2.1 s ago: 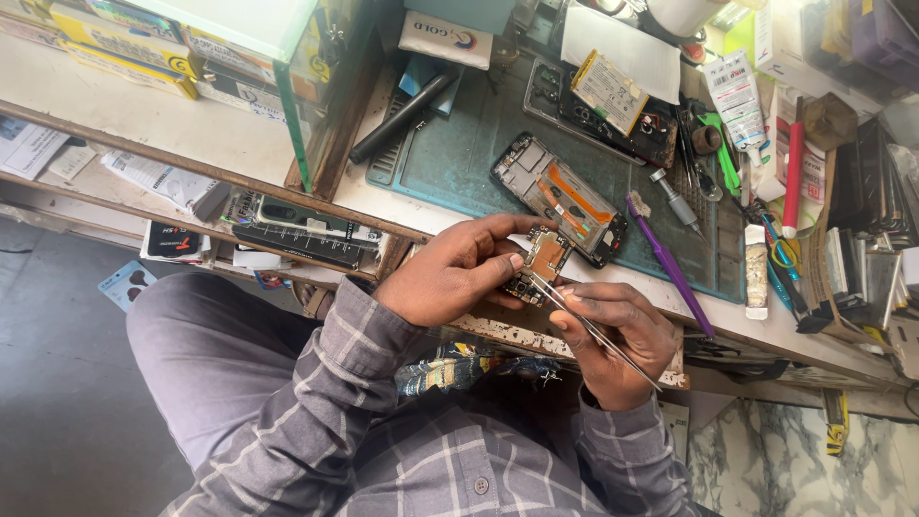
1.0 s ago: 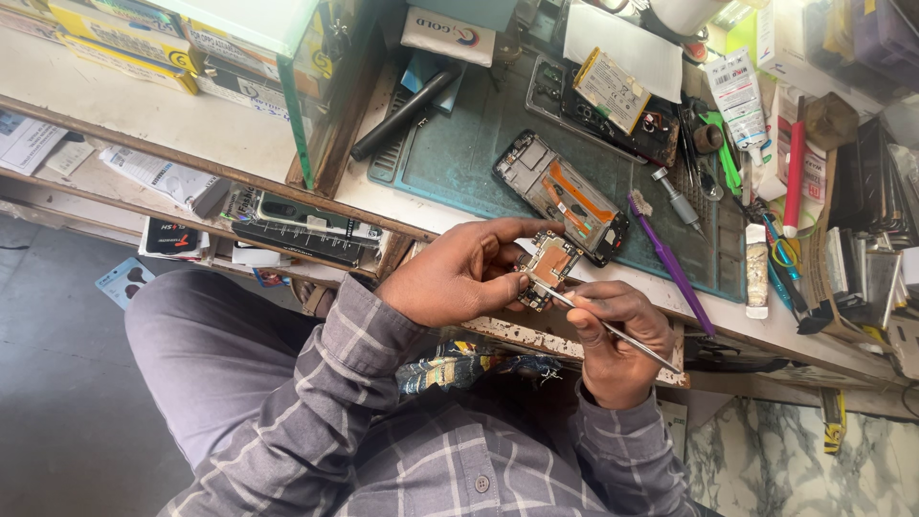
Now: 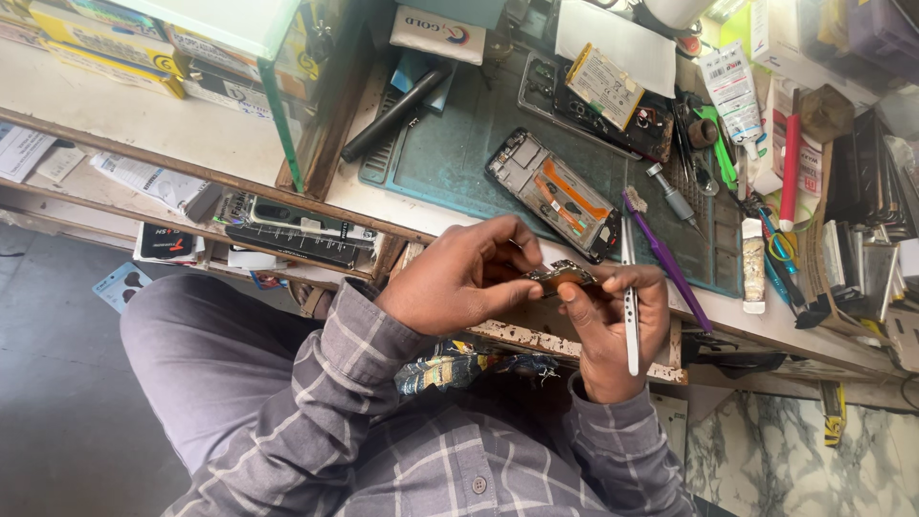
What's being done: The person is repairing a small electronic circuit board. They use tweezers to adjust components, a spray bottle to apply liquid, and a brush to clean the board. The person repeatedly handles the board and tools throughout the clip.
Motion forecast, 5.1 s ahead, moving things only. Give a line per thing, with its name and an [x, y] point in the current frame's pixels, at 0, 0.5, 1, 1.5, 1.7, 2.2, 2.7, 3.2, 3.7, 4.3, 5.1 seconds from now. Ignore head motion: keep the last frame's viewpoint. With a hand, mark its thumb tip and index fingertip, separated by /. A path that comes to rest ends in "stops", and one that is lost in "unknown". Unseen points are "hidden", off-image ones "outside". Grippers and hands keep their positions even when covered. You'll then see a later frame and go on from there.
small circuit board with copper shield: [561, 276] [564, 287] [550, 276] [537, 239] stops
metal tweezers: [629, 294] [638, 317] [624, 295] [617, 281] [628, 303] [626, 315] [619, 308] [623, 311] [626, 315] [632, 322] [627, 327]
left hand: [537, 289]/[536, 262] [534, 279]/[531, 266] [533, 279]/[546, 266] [530, 241]/[536, 211] [536, 244]/[543, 218] [536, 244]/[546, 223] [536, 247]/[546, 225] [539, 250]/[547, 230] [539, 246]/[549, 229] stops
right hand: [568, 291]/[609, 281] [568, 303]/[614, 300] [590, 285]/[601, 268] [627, 300]/[619, 266] [606, 287]/[611, 270] [591, 287]/[597, 272] [584, 285]/[592, 261] [585, 287]/[591, 266] [593, 288]/[597, 274] [593, 293]/[599, 279] [586, 299]/[592, 287]

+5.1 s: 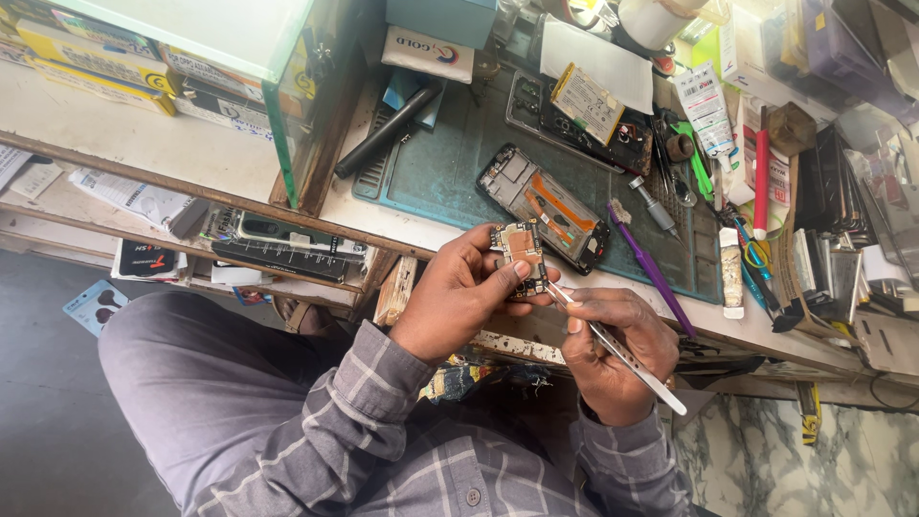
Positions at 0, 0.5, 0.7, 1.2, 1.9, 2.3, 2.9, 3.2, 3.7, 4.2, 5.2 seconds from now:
small circuit board with copper shield: [521, 256] [519, 255] [516, 252] [517, 251] [513, 251] [513, 251] [516, 250] [522, 255] [531, 264] [535, 273] [522, 257]
metal tweezers: [613, 345] [600, 346] [592, 346] [599, 346] [584, 339] [590, 335] [636, 331] [582, 325] [550, 315] [593, 307] [541, 440]
left hand: [526, 262]/[534, 247] [523, 262]/[533, 243] [521, 260]/[530, 241] [519, 258]/[530, 238] [518, 259]/[526, 238] [518, 260]/[524, 240] [519, 262]/[528, 232] [527, 270]/[532, 235] [532, 279]/[534, 239] [534, 287]/[537, 243] [522, 264]/[534, 242]
right hand: [573, 317]/[579, 306] [555, 313]/[567, 301] [548, 311]/[561, 297] [562, 314]/[571, 302] [547, 302]/[556, 291] [553, 301]/[563, 289] [592, 287]/[584, 282] [549, 289]/[558, 274] [537, 295]/[557, 284] [567, 292]/[583, 286] [510, 413]/[517, 414]

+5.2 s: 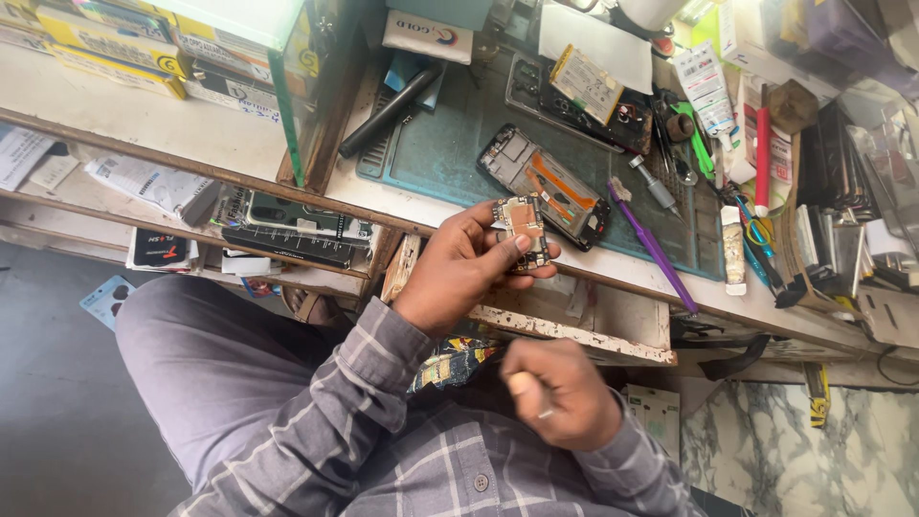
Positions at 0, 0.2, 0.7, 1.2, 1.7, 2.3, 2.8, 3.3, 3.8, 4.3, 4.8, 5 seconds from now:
small circuit board with copper shield: [524, 231] [524, 236] [521, 242] [522, 244] [521, 245] [524, 253] [521, 248] [519, 244] stops
metal tweezers: [546, 406] [529, 425] [526, 437] [567, 390] [557, 380] [669, 385] [636, 337] [616, 332] [610, 330] [605, 333] [596, 331] [600, 326]
left hand: [524, 237]/[536, 217] [527, 241]/[538, 218] [523, 246]/[537, 226] [522, 248]/[536, 225] [522, 251]/[536, 230] [527, 259]/[539, 243] [526, 255]/[532, 234] [524, 250]/[527, 231] stops
right hand: [515, 381]/[523, 383] [483, 401]/[505, 401] [486, 408]/[491, 395] [540, 332]/[558, 341] [536, 321]/[560, 337] [712, 370]/[615, 336] [584, 303]/[588, 288] [568, 302]/[573, 286] [559, 299]/[567, 284] stops

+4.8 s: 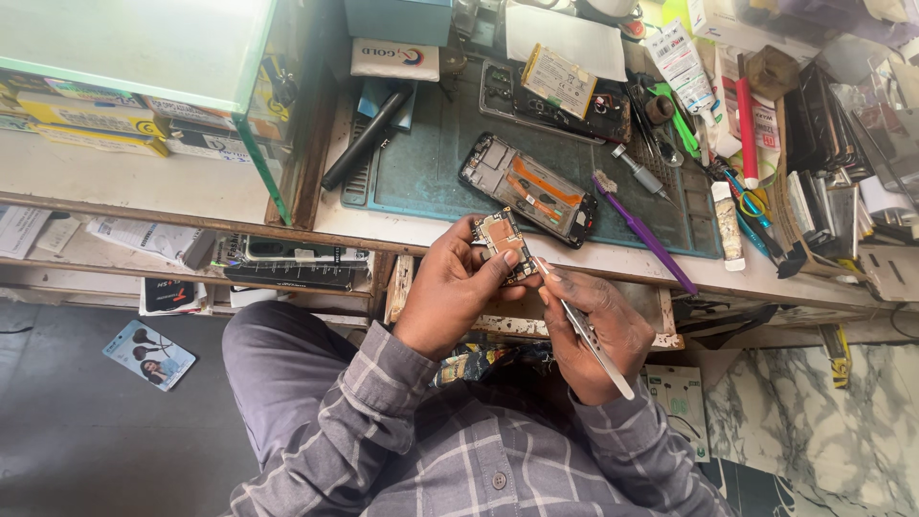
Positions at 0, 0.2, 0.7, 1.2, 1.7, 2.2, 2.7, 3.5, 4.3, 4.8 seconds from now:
small circuit board with copper shield: [505, 244] [505, 244] [504, 244] [517, 253] [531, 266] [510, 253] stops
metal tweezers: [584, 327] [587, 321] [599, 312] [563, 285] [550, 279] [699, 267] [688, 226] stops
left hand: [512, 252]/[512, 230] [512, 253]/[513, 229] [513, 255]/[513, 235] [527, 265]/[518, 245] [534, 281]/[522, 251] [515, 262]/[517, 240] [512, 266]/[511, 246] stops
right hand: [547, 295]/[553, 274] [551, 295]/[560, 276] [569, 286]/[567, 267] [542, 279]/[555, 268] [546, 287]/[566, 271] [683, 242]/[676, 251] [673, 242]/[696, 221] [476, 410]/[472, 407] [517, 438]/[499, 425] [535, 454]/[514, 435]

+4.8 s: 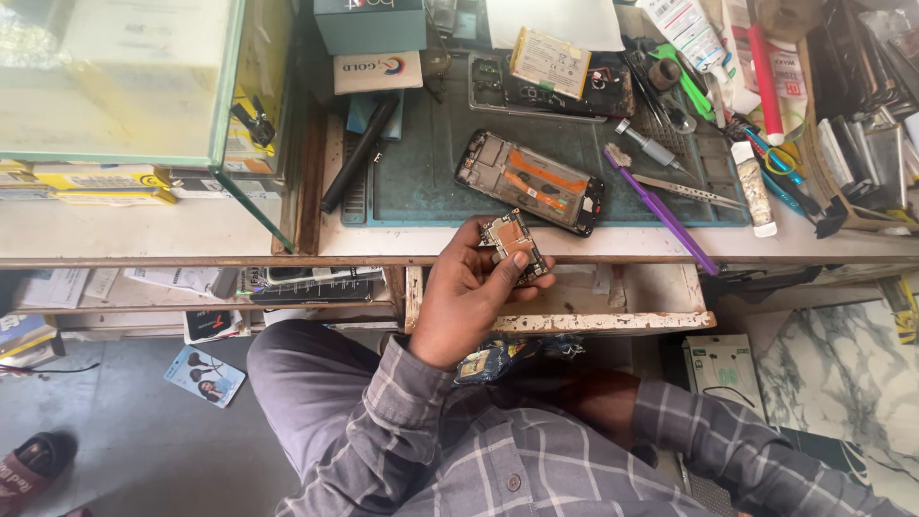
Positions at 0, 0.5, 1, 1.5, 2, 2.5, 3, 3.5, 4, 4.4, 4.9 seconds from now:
small circuit board with copper shield: [514, 246] [512, 246] [512, 244] [505, 245] [507, 240] [513, 245] [510, 243] [504, 234] [503, 233] [501, 233] [508, 228]
metal tweezers: [686, 191] [686, 191] [686, 191] [686, 191] [686, 191] [690, 188] [707, 212] [622, 273] [617, 285] [609, 286] [623, 293]
bunch of keys with strap: hidden hidden [602, 269] [344, 118] outside hidden hidden hidden hidden hidden hidden
left hand: [520, 256]/[518, 232] [520, 256]/[518, 232] [521, 252]/[518, 226] [514, 253]/[514, 229] [514, 250]/[513, 226] [521, 253]/[519, 232] [516, 246]/[516, 227] [512, 240]/[511, 222] [511, 239]/[508, 223] [510, 238]/[509, 220] [515, 236]/[496, 199]
right hand: [579, 433]/[557, 415] [540, 415]/[531, 402] [640, 236]/[638, 226] unknown

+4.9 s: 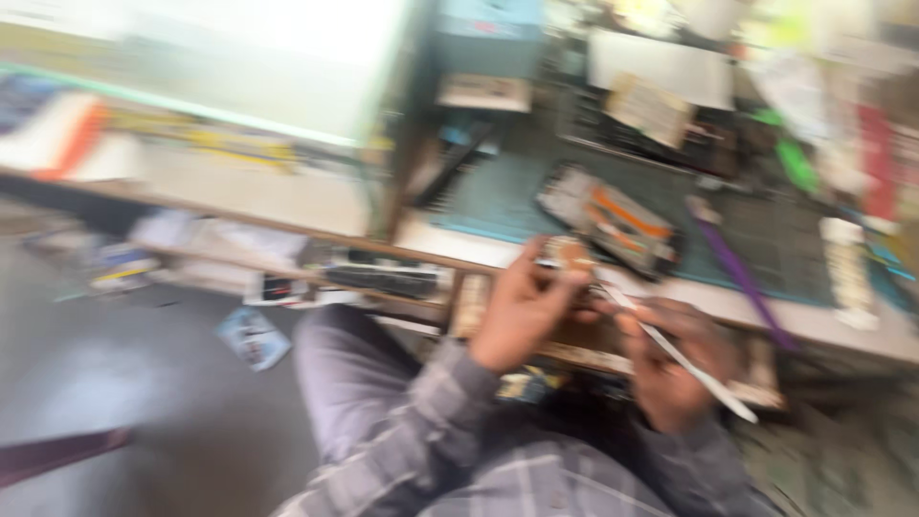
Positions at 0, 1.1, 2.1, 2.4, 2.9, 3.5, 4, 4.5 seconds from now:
small circuit board with copper shield: [570, 264] [583, 261] [582, 256] [549, 256] [567, 267] [559, 267] [572, 268] [571, 268]
metal tweezers: [678, 353] [631, 320] [636, 317] [650, 319] [664, 353] [651, 341] [655, 339] [646, 340]
left hand: [577, 273]/[563, 234] [580, 272]/[575, 258] [581, 266]/[577, 249] [565, 270]/[555, 238] [573, 277]/[571, 257] [567, 277]/[564, 250] [581, 279]/[580, 260] [580, 279]/[577, 262]
right hand: [625, 319]/[639, 310] [519, 243]/[520, 225] [498, 245]/[500, 222] [588, 297]/[595, 275] [618, 322]/[629, 307] [609, 313]/[621, 298] [611, 310]/[623, 293] [604, 308]/[618, 293]

